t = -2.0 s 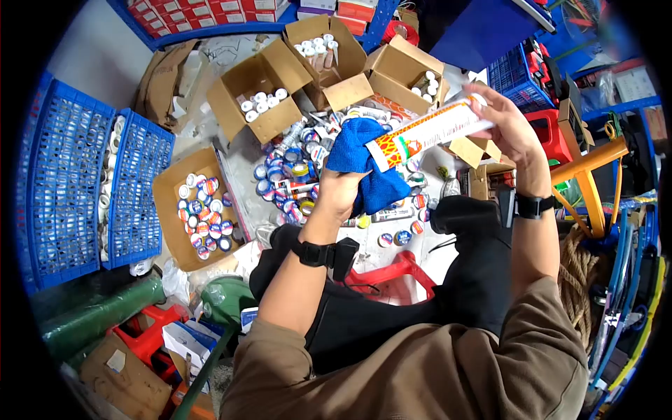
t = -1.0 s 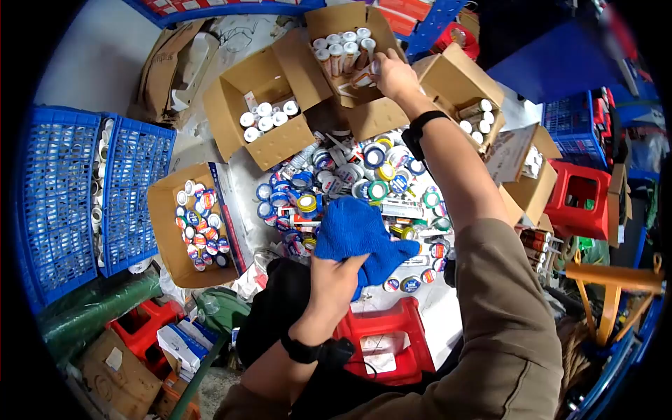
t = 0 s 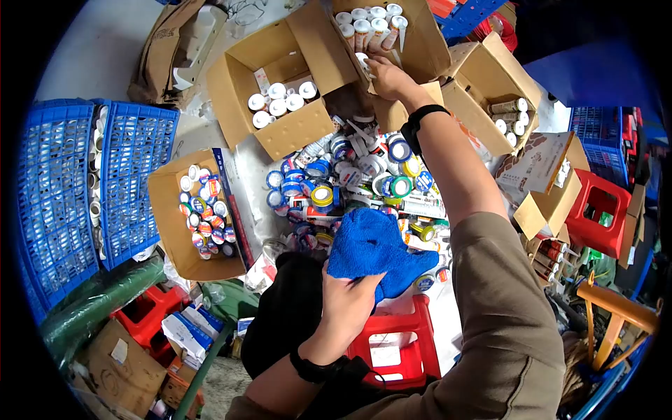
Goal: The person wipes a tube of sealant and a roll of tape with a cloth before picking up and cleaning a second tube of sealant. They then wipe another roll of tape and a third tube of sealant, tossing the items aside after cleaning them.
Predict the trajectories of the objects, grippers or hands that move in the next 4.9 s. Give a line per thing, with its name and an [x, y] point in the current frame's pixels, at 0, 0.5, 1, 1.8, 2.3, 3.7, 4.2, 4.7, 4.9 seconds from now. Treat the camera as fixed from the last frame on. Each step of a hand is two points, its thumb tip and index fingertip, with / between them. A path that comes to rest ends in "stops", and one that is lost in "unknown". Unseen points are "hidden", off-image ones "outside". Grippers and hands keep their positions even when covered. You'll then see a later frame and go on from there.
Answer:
blue cloth: [376, 252] [364, 243] [308, 251] [368, 323] [363, 379] [258, 355] [202, 332] [215, 304] [211, 298]
white and orange sealant tube: [364, 66] [379, 93] hidden hidden hidden hidden hidden hidden hidden
blue tape roll: [400, 149] [400, 149] [401, 153] [411, 221] [418, 325] [347, 259] hidden hidden hidden
left hand: [383, 259]/[380, 242] [370, 260]/[355, 237] [297, 267]/[283, 225] [352, 327]/[375, 281] [354, 396]/[380, 354] [185, 328]/[204, 303] [184, 326]/[168, 308] [193, 307]/[186, 288] [181, 304]/[187, 280]
right hand: [373, 74]/[364, 56] [413, 186]/[414, 174] [400, 171]/[411, 150] [378, 353]/[394, 336] [410, 377]/[450, 386] [299, 340]/[285, 313] [273, 266]/[272, 248] [355, 282]/[353, 264] [338, 270]/[332, 256]

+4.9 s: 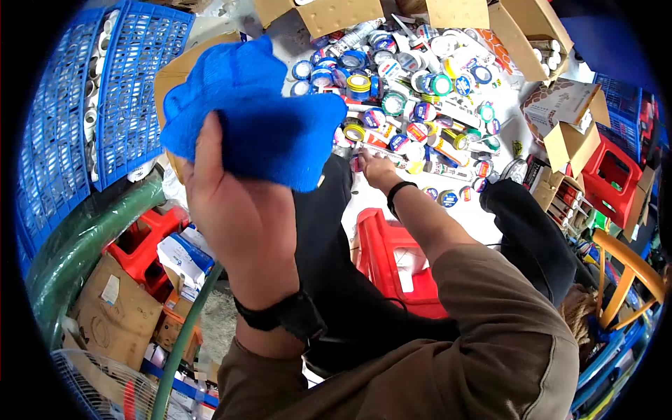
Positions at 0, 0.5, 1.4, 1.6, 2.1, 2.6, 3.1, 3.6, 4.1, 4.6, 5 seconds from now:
blue cloth: [252, 113] [264, 99] [357, 69] [481, 158] [550, 255] [547, 316] [558, 294] [525, 311] [529, 390] [517, 394] [516, 379]
white giraffe-print sealant tube: [384, 155] [389, 154] [400, 152] [425, 166] [567, 269] [578, 311] [625, 278] [603, 331] [550, 283] [567, 308] [553, 316]
left hand: [201, 119]/[219, 87] [211, 107]/[230, 69] [366, 106]/[357, 55] [451, 178]/[491, 137] [542, 278]/[545, 256] [551, 328]/[595, 284] [543, 309]/[592, 270] [535, 318]/[553, 298] [531, 381]/[583, 392] [527, 383]/[563, 398] [518, 374]/[555, 382]
right hand: [368, 167]/[361, 153] [361, 153]/[358, 147] [400, 164]/[399, 139] [453, 172]/[467, 133] [546, 329]/[593, 300] [554, 370]/[610, 354] unknown

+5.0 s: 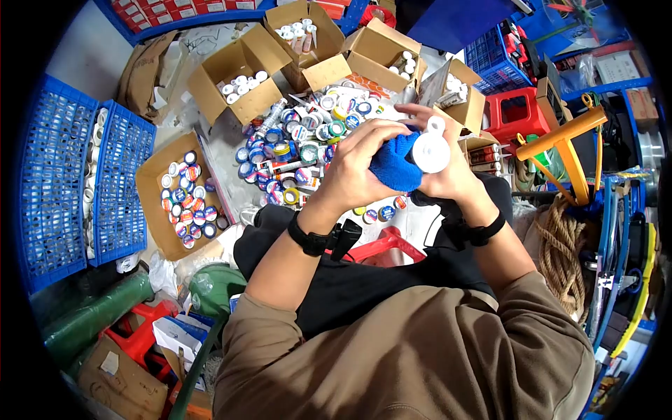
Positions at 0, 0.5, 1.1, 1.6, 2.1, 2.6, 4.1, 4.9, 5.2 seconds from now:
blue cloth: [395, 163] [398, 164] [393, 149] [397, 141] [400, 136] [393, 141] [360, 136] [352, 128] [364, 133]
white giraffe-print sealant tube: [428, 153] [427, 156] [423, 136] [420, 120] [444, 106] [448, 110] [400, 118] [484, 89] [460, 87]
left hand: [411, 173]/[407, 130] [419, 185]/[417, 130] [408, 157]/[411, 116] [421, 167]/[411, 106] [412, 152]/[406, 118] [392, 148]/[389, 116] [333, 104]/[381, 104] [337, 99]/[354, 106] [352, 108]/[362, 115]
right hand: [398, 163]/[422, 113] [409, 202]/[428, 119] [391, 167]/[411, 134] [408, 146]/[423, 91] [462, 105]/[481, 67] [486, 89]/[482, 71] [440, 50]/[429, 65] [495, 80]/[504, 86] [464, 90]/[471, 85]

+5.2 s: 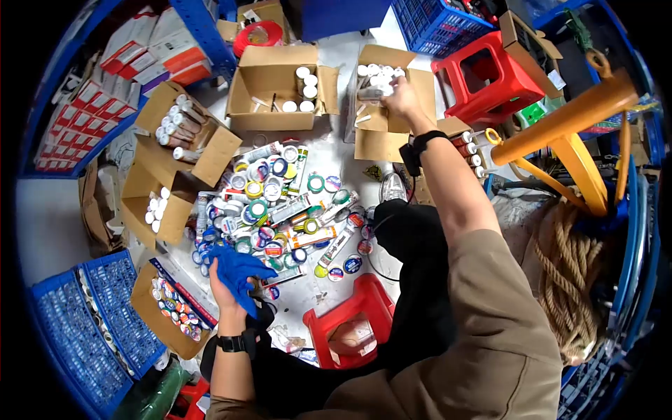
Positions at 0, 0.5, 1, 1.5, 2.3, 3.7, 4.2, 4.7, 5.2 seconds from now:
blue cloth: [239, 273] [250, 254] [244, 253] [249, 251] [244, 248] [236, 291] outside outside hidden
white giraffe-print sealant tube: [378, 92] [366, 86] [369, 86] [371, 81] hidden hidden hidden hidden hidden
green tape roll: [316, 184] [316, 184] [316, 184] [316, 184] [316, 184] [273, 260] [278, 330] [256, 357] [247, 355]
left hand: [213, 255]/[231, 249] [226, 236]/[243, 233] [221, 237]/[239, 234] [226, 235]/[245, 232] [221, 234]/[243, 230] [203, 313]/[207, 261] outside unknown
right hand: [384, 94]/[394, 79] [368, 87]/[363, 78] [359, 96]/[359, 77] [366, 86]/[361, 79] [319, 114]/[319, 107] [269, 361]/[238, 335] outside outside unknown

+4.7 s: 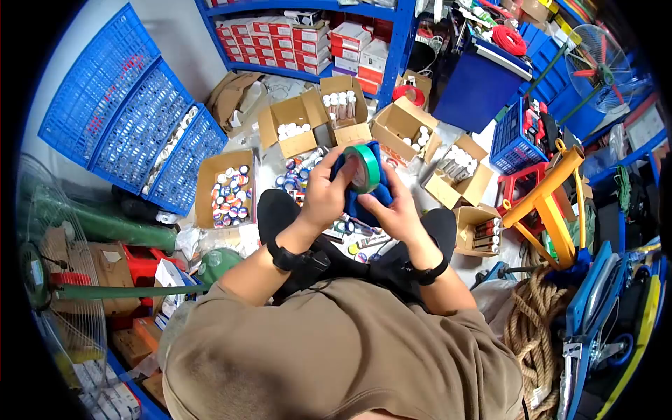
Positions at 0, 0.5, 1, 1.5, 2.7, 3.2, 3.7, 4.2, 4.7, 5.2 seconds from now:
blue cloth: [368, 199] [356, 183] [347, 169] [373, 164] [373, 165] [434, 141] [430, 178] [438, 176] [435, 176] [430, 159]
green tape roll: [361, 168] [357, 165] [354, 162] [350, 159] hidden hidden hidden hidden hidden hidden
white giraffe-print sealant tube: [373, 240] [373, 240] [373, 240] [373, 240] [373, 240] [373, 240] [373, 240] [379, 240] [382, 243] [416, 190]
left hand: [354, 159]/[361, 141] [353, 180]/[370, 168] [368, 181]/[364, 159] [347, 159]/[346, 149] [214, 197]/[223, 199] [340, 164]/[348, 168] [385, 215]/[381, 216] [370, 244]/[367, 237] [377, 248]/[373, 246] [419, 195]/[418, 186]
right hand: [362, 198]/[373, 158] [354, 210]/[353, 180] [359, 182]/[383, 148] [382, 159]/[376, 150] [379, 150]/[369, 145] [447, 130]/[429, 123] [447, 160]/[441, 161] [446, 165]/[442, 169] [442, 167]/[442, 173] [450, 155]/[439, 155]

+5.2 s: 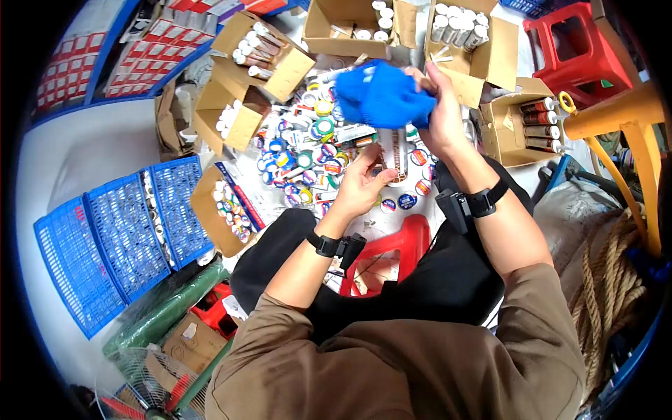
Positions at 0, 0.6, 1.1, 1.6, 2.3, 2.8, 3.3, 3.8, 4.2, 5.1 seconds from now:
blue cloth: [382, 96] [422, 149] [390, 161] [472, 136] [388, 166] [398, 189] [365, 180] [381, 203] [366, 188] [407, 154]
white giraffe-print sealant tube: [392, 152] [389, 174] [392, 171] [417, 135] [360, 174] [387, 211] [324, 158] [338, 184] [371, 204] [325, 161]
left hand: [396, 170]/[392, 145] [360, 174]/[371, 144] [301, 184]/[331, 151] [396, 182]/[365, 165] [344, 125]/[348, 99] [378, 200]/[364, 134] [285, 136]/[274, 107] [298, 148]/[277, 110] [337, 172]/[297, 136] [291, 166]/[310, 153]
right hand: [422, 65]/[400, 75] [470, 146]/[404, 99] [426, 188]/[405, 123] [483, 148]/[457, 108] [380, 191]/[373, 130] [387, 194]/[361, 180] [366, 205]/[359, 138] [371, 209]/[351, 184] [360, 195]/[345, 160] [407, 152]/[391, 141]

